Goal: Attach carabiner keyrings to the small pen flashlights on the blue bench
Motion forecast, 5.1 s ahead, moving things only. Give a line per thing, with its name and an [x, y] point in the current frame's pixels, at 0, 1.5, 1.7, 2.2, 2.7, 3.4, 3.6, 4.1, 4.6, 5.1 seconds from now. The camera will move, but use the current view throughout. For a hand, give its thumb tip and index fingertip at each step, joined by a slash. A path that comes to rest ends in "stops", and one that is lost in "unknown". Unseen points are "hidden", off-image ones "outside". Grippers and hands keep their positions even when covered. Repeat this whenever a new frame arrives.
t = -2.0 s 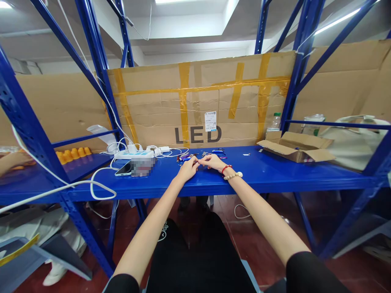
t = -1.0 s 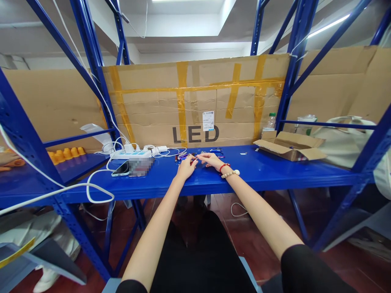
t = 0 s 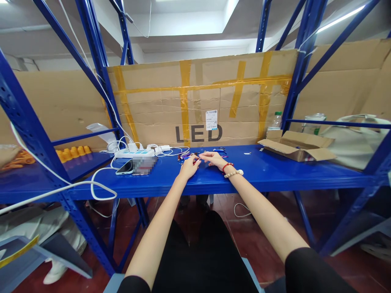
small pen flashlight: [197, 159] [198, 157] [198, 156] [199, 156] [198, 159] [197, 160] [197, 161] [197, 160] [210, 156] [210, 157]
metal carabiner keyring: [200, 156] [200, 155] [200, 154] [200, 154] [201, 158] [201, 159] [200, 161] [200, 161] [205, 153] [208, 154]
left hand: [200, 161]/[200, 160] [197, 156]/[201, 161] [198, 156]/[201, 161] [198, 157]/[201, 159] [198, 161]/[199, 163] [199, 161]/[199, 163] [199, 163]/[199, 163] [198, 163]/[199, 162] [196, 160]/[197, 159] [192, 159]/[193, 159]
right hand: [200, 157]/[199, 156] [200, 158]/[197, 155] [201, 156]/[197, 154] [201, 156]/[198, 154] [200, 160]/[198, 159] [199, 160]/[200, 162] [199, 163]/[200, 164] [199, 161]/[200, 163] [204, 152]/[205, 155] [211, 155]/[210, 154]

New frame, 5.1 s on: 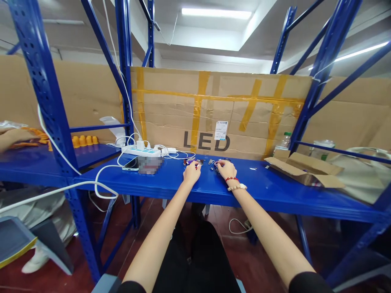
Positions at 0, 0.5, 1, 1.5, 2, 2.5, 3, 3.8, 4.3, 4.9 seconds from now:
left hand: [199, 165]/[200, 165] [203, 166]/[204, 167] [206, 168]/[206, 170] [206, 168]/[207, 170] [206, 168]/[206, 169] [206, 170]/[207, 170] [205, 171]/[205, 169] [204, 165]/[205, 166] stops
right hand: [218, 164]/[216, 163] [213, 169]/[213, 169] [213, 167]/[214, 166] [214, 169]/[212, 168] [215, 170]/[215, 168] [215, 170]/[215, 167] [213, 171]/[215, 169] [214, 171]/[213, 168] [212, 170]/[212, 164] [207, 160]/[205, 163]

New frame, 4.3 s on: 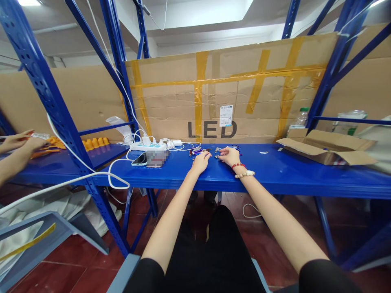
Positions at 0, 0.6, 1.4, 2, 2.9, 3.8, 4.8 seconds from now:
metal carabiner keyring: [218, 156] [212, 151] [212, 151] [213, 155] stops
right hand: [218, 158]/[218, 152] [212, 148]/[211, 152] [210, 152]/[211, 153] [211, 157]/[210, 154] [215, 155]/[216, 157] [213, 153]/[215, 156] [213, 157]/[212, 155]

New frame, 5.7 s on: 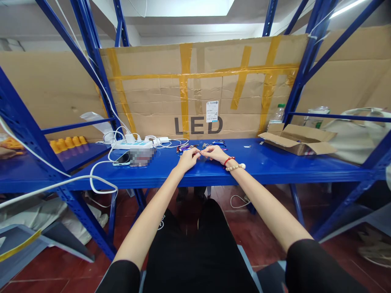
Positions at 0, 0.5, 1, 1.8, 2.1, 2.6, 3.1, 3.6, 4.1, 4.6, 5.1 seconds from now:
small pen flashlight: [197, 153] [196, 154] [196, 152] [197, 153] [198, 153] [197, 153] [196, 152] [196, 152] [196, 151] [212, 148] hidden
metal carabiner keyring: [201, 152] [200, 153] [200, 149] [200, 151] [201, 151] [201, 151] [200, 150] [200, 149] [200, 148] [208, 145] hidden
left hand: [200, 154]/[201, 155] [199, 155]/[201, 155] [199, 153]/[200, 151] [198, 153]/[201, 157] [199, 153]/[202, 156] [199, 153]/[202, 157] [199, 153]/[201, 153] [199, 153]/[201, 154] [198, 152]/[200, 152] [194, 152]/[193, 149] [199, 152]/[199, 151]
right hand: [200, 154]/[202, 155] [199, 154]/[202, 156] [199, 151]/[201, 154] [200, 154]/[198, 153] [200, 153]/[199, 154] [199, 153]/[200, 154] [198, 152]/[199, 152] [199, 151]/[199, 152] [199, 149]/[198, 150] [212, 148]/[210, 146] [205, 153]/[208, 152]

